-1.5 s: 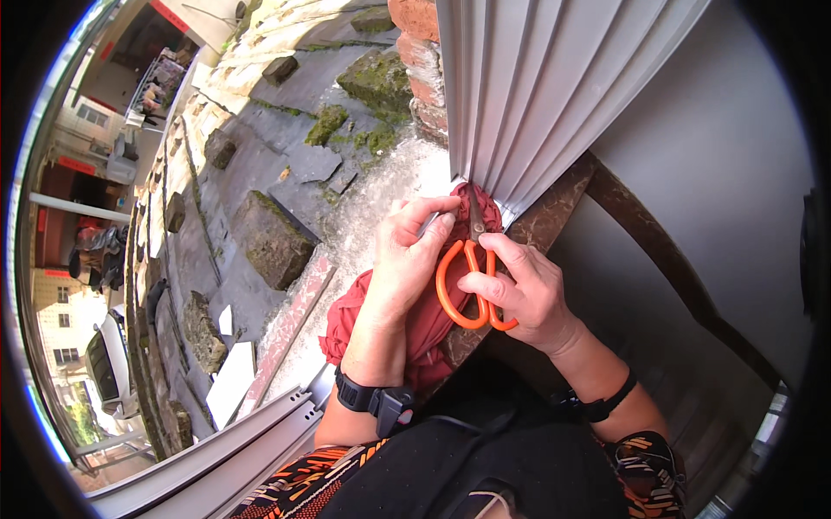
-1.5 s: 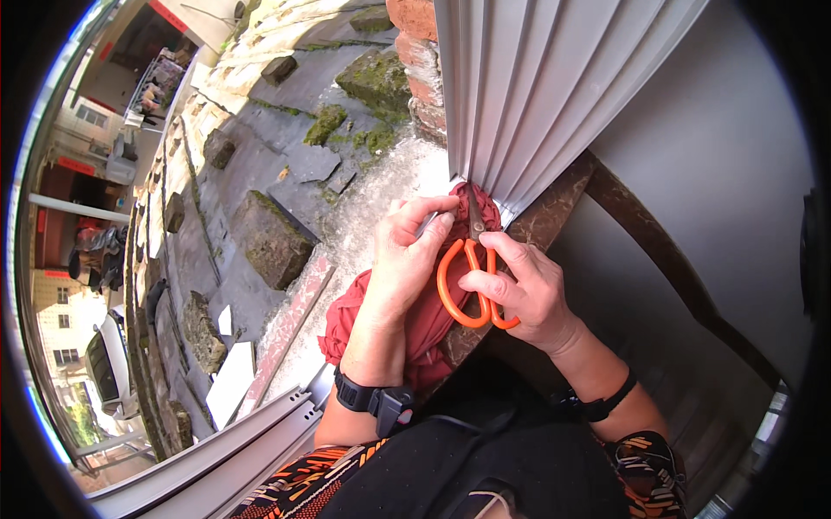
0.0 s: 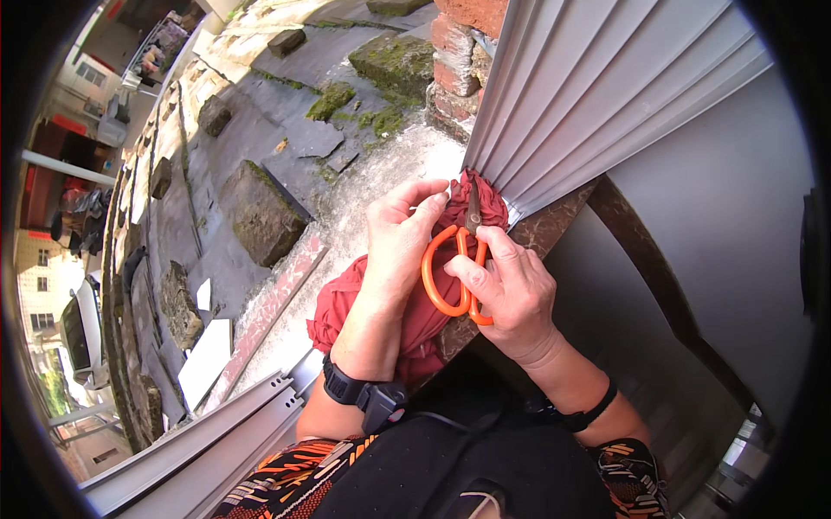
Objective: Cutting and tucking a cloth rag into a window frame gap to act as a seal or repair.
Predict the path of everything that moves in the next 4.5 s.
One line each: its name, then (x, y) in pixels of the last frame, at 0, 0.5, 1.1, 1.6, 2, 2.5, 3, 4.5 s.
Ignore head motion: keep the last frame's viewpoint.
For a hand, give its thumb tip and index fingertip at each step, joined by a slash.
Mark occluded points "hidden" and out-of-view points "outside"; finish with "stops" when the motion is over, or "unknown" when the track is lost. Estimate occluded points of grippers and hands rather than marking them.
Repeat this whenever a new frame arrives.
orange-handled scissors: (465, 253) (456, 251) (497, 242) (475, 247) (535, 236) (484, 247) (485, 254) (476, 244)
red cloth rag: (413, 305) (409, 307) (426, 294) (420, 304) (427, 296) stops
left hand: (440, 194)/(445, 181) (430, 183)/(437, 177) (458, 207)/(456, 192) (469, 219)/(467, 196) (460, 202)/(456, 176) (452, 204)/(449, 182) (442, 204)/(445, 188) (443, 207)/(457, 186)
right hand: (462, 278)/(453, 254) (451, 276)/(441, 250) (488, 267)/(491, 246) (481, 277)/(475, 249) (525, 252)/(526, 230) (489, 272)/(485, 252) (489, 273)/(486, 253) (479, 267)/(473, 251)

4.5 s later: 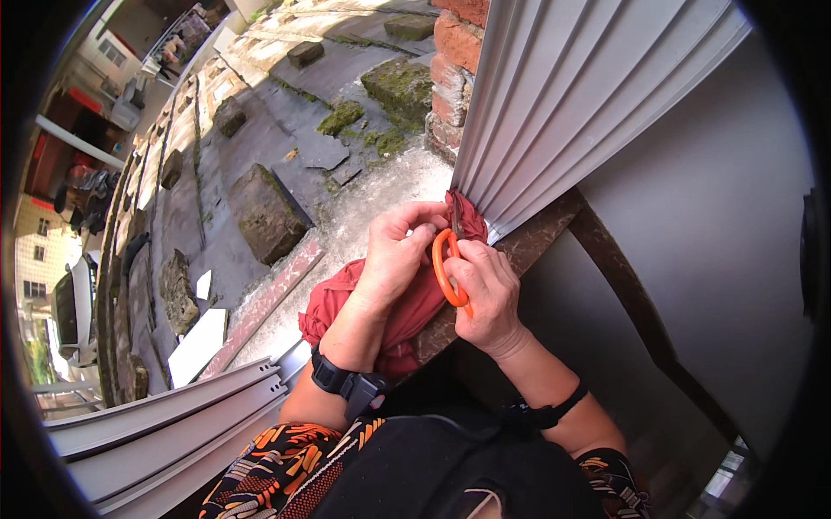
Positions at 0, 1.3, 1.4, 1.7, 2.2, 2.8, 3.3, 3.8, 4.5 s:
orange-handled scissors: (453, 256) (453, 254) (450, 252) (456, 254) (444, 257) (450, 264) (448, 268) (460, 269) (635, 354)
red cloth rag: (406, 305) (406, 294) (406, 295) (408, 299) (402, 301) (403, 304) (400, 304) (404, 299) (379, 288)
left hand: (428, 223)/(443, 205) (457, 232)/(455, 207) (455, 233)/(455, 205) (459, 236)/(460, 216) (457, 240)/(455, 208) (459, 240)/(457, 208) (460, 247)/(456, 216) (444, 239)/(449, 215) (465, 236)/(454, 215)
right hand: (454, 277)/(449, 261) (445, 286)/(448, 264) (445, 285)/(446, 264) (453, 288)/(453, 264) (439, 284)/(442, 268) (443, 300)/(442, 273) (437, 309)/(445, 280) (445, 320)/(462, 280) (645, 376)/(631, 354)

